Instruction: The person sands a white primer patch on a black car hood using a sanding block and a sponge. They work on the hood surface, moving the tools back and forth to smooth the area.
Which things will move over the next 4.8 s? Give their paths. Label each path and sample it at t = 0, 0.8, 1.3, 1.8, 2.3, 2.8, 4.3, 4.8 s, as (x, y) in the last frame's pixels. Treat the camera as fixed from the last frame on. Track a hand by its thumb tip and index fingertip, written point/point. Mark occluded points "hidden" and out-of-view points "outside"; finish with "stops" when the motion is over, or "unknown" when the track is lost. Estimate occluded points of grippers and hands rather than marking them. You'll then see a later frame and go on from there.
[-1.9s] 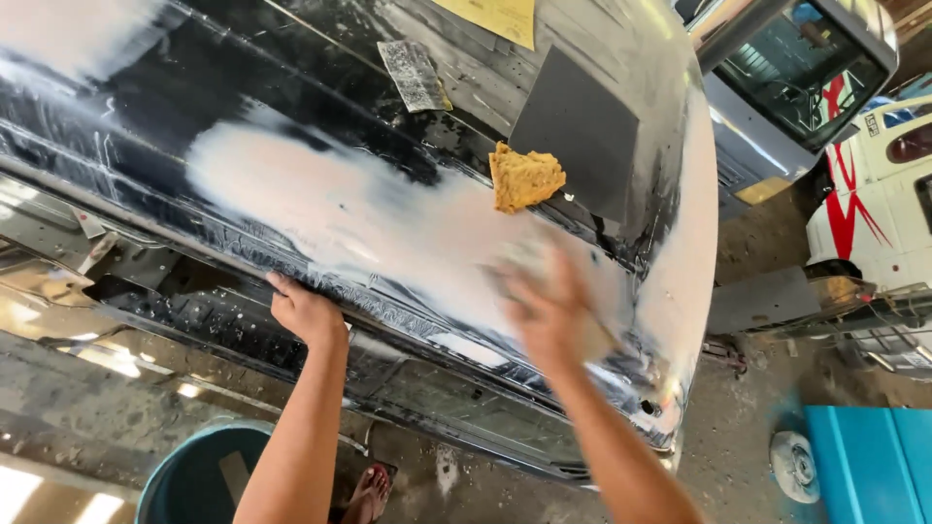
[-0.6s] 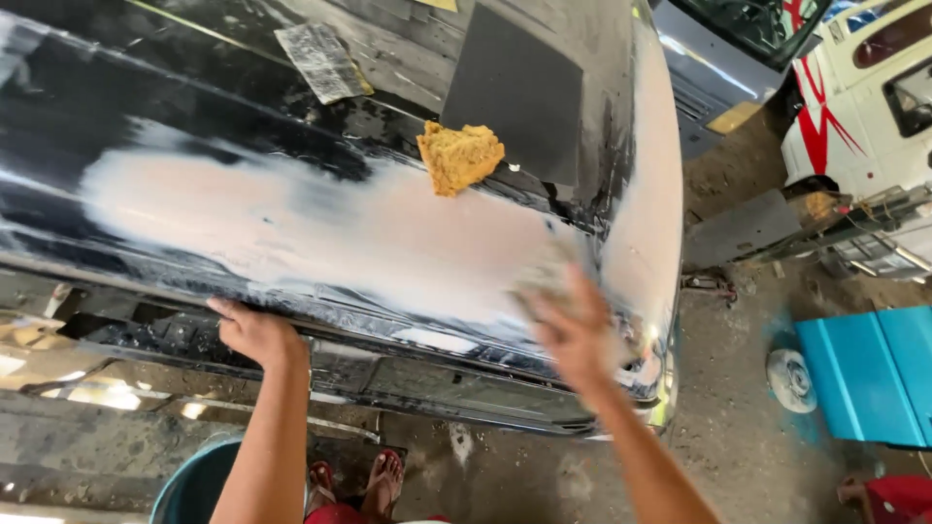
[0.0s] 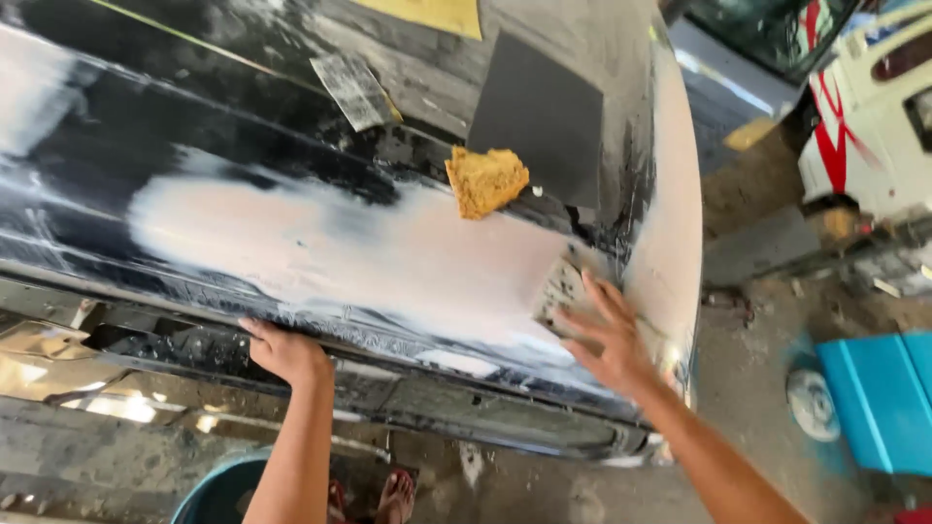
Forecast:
rectangular sanding block with sandpaper: (590, 310) (360, 254) (481, 276) (520, 265) (558, 279) (565, 284) (594, 270) (555, 257)
yellow sponge: (485, 179) (485, 179) (505, 182) (486, 183) (459, 133) hidden hidden hidden
left hand: (260, 321)/(278, 318) (251, 309)/(277, 316) (511, 215)/(533, 153) (477, 182)/(503, 177) (459, 143)/(487, 116) (554, 229)/(539, 233) unknown
right hand: (569, 337)/(554, 320) (314, 292)/(300, 265) (416, 304)/(409, 280) (461, 286)/(454, 257) (499, 308)/(492, 281) (517, 298)/(514, 278) (557, 300)/(545, 267) (520, 289)/(501, 259)

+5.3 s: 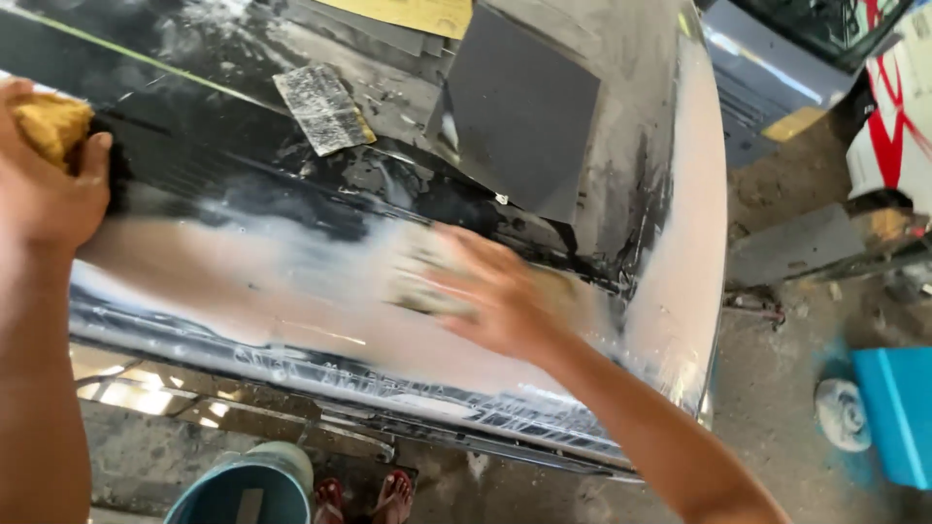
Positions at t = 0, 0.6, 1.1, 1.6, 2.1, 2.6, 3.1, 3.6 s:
rectangular sanding block with sandpaper: (481, 285) (531, 331) (465, 346) (387, 261) (351, 249) (272, 231) (390, 281) (491, 325)
yellow sponge: (51, 125) (40, 126) (54, 121) (48, 124) (50, 126) outside outside outside
left hand: (103, 135)/(29, 86) (91, 141)/(20, 96) (89, 136)/(21, 95) (89, 138)/(20, 96) (93, 139)/(24, 96) (32, 112)/outside outside (14, 108)/outside
right hand: (444, 316)/(428, 274) (482, 370)/(468, 327) (419, 369)/(402, 328) (348, 305)/(324, 264) (323, 293)/(299, 249) (223, 281)/(204, 236) (348, 309)/(342, 271) (440, 343)/(443, 293)

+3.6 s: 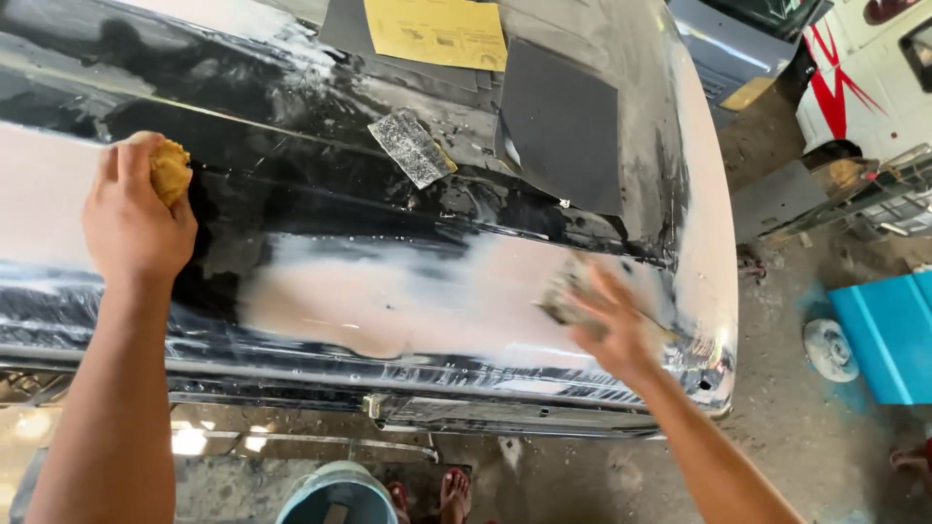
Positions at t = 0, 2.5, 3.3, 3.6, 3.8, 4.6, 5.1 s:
rectangular sanding block with sandpaper: (600, 310) (609, 384) (555, 448) outside outside outside outside
yellow sponge: (167, 172) hidden (502, 460) outside outside (329, 517) outside
right hand: (557, 331)/(554, 291) (574, 372)/(580, 348) (626, 403)/(564, 359) (437, 470)/(406, 424) outside/(308, 488) outside/(338, 514) outside

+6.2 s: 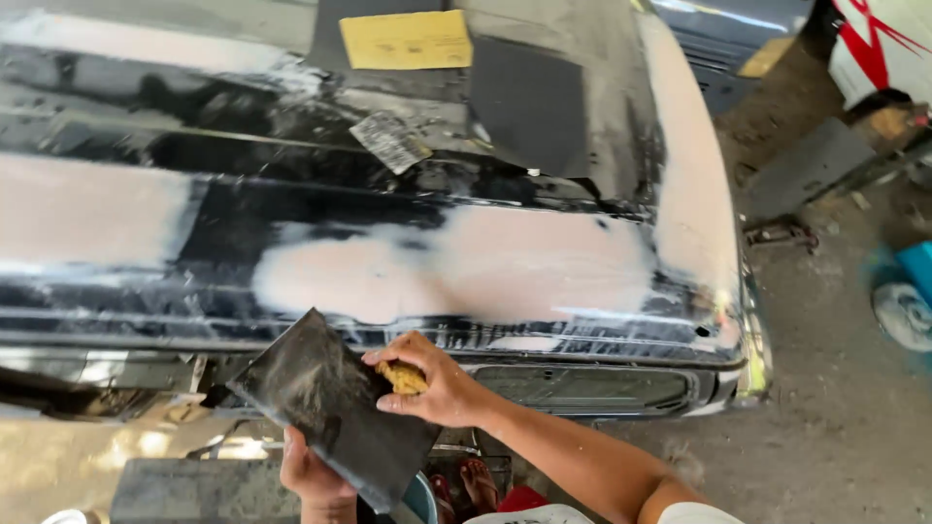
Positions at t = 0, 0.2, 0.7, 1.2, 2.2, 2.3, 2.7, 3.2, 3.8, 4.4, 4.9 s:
rectangular sanding block with sandpaper: (335, 408) (368, 350) (450, 239) (468, 220) (494, 220) (543, 226) (520, 225) (544, 228) (493, 218) (502, 242) (577, 235)
yellow sponge: (402, 377) (483, 319) (528, 179) (701, 236) (702, 238) (705, 239) (701, 239) (704, 238) stops
left hand: (290, 428)/(326, 369) (332, 357)/(371, 299) (479, 285)/(489, 229) (495, 272)/(515, 221) (526, 267)/(541, 225) (571, 271)/(583, 229) (547, 270)/(566, 228) (566, 275)/(582, 232) (525, 268)/(546, 222) (546, 276)/(553, 228) (610, 271)/(617, 230)
right hand: (381, 404)/(368, 363) (458, 309)/(445, 294) (506, 185)/(499, 180) (693, 230)/(702, 222) (690, 232)/(707, 216) stops

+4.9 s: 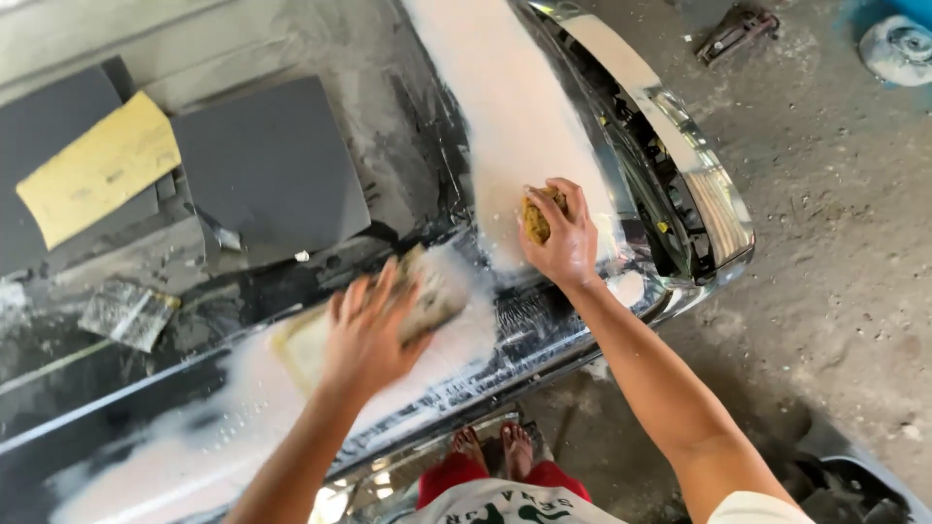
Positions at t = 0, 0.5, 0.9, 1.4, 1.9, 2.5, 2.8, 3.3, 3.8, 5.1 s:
rectangular sanding block with sandpaper: (371, 323) (403, 283) (405, 283) (398, 296) (392, 356) (403, 280) (404, 289) (405, 291) (394, 367) (397, 303)
left hand: (431, 338)/(419, 287) (465, 291)/(450, 239) (468, 289)/(450, 242) (465, 294)/(445, 247) (460, 337)/(439, 289) (473, 280)/(448, 234) (469, 289)/(446, 242) (476, 286)/(453, 241) (461, 344)/(440, 295) (458, 302)/(430, 257)

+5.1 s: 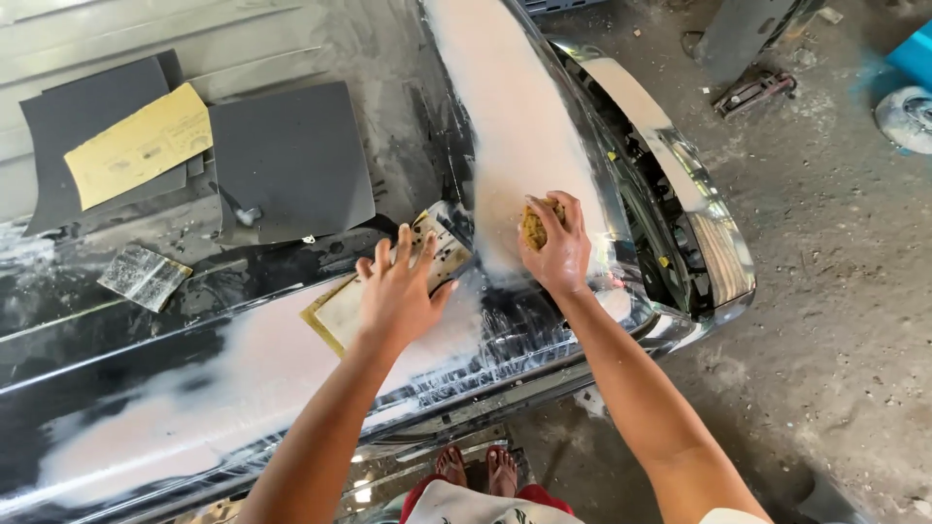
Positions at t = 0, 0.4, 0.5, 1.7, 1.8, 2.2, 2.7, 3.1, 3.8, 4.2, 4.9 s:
rectangular sanding block with sandpaper: (389, 284) (399, 280) (381, 290) (426, 286) (376, 307) (401, 302) (334, 320) (386, 335) (434, 322) (410, 323) (314, 317)
yellow sponge: (534, 226) (533, 226) (533, 225) (536, 221) (536, 222) (536, 219) (541, 220) (539, 222) (534, 216) (525, 210) (409, 239)
left hand: (447, 290)/(426, 245) (455, 295)/(440, 244) (439, 305)/(424, 255) (481, 313)/(481, 265) (435, 335)/(437, 284) (453, 330)/(458, 285) (417, 342)/(424, 303) (441, 358)/(451, 308) (495, 344)/(498, 297) (469, 351)/(467, 301) (400, 331)/(399, 288)
right hand: (523, 225)/(529, 202) (523, 225)/(527, 200) (525, 224)/(528, 200) (526, 223)/(532, 200) (526, 221)/(532, 200) (528, 219)/(534, 196) (529, 220)/(540, 193) (529, 217)/(537, 195) (523, 217)/(533, 194) (510, 219)/(513, 191) (393, 267)/(394, 257)

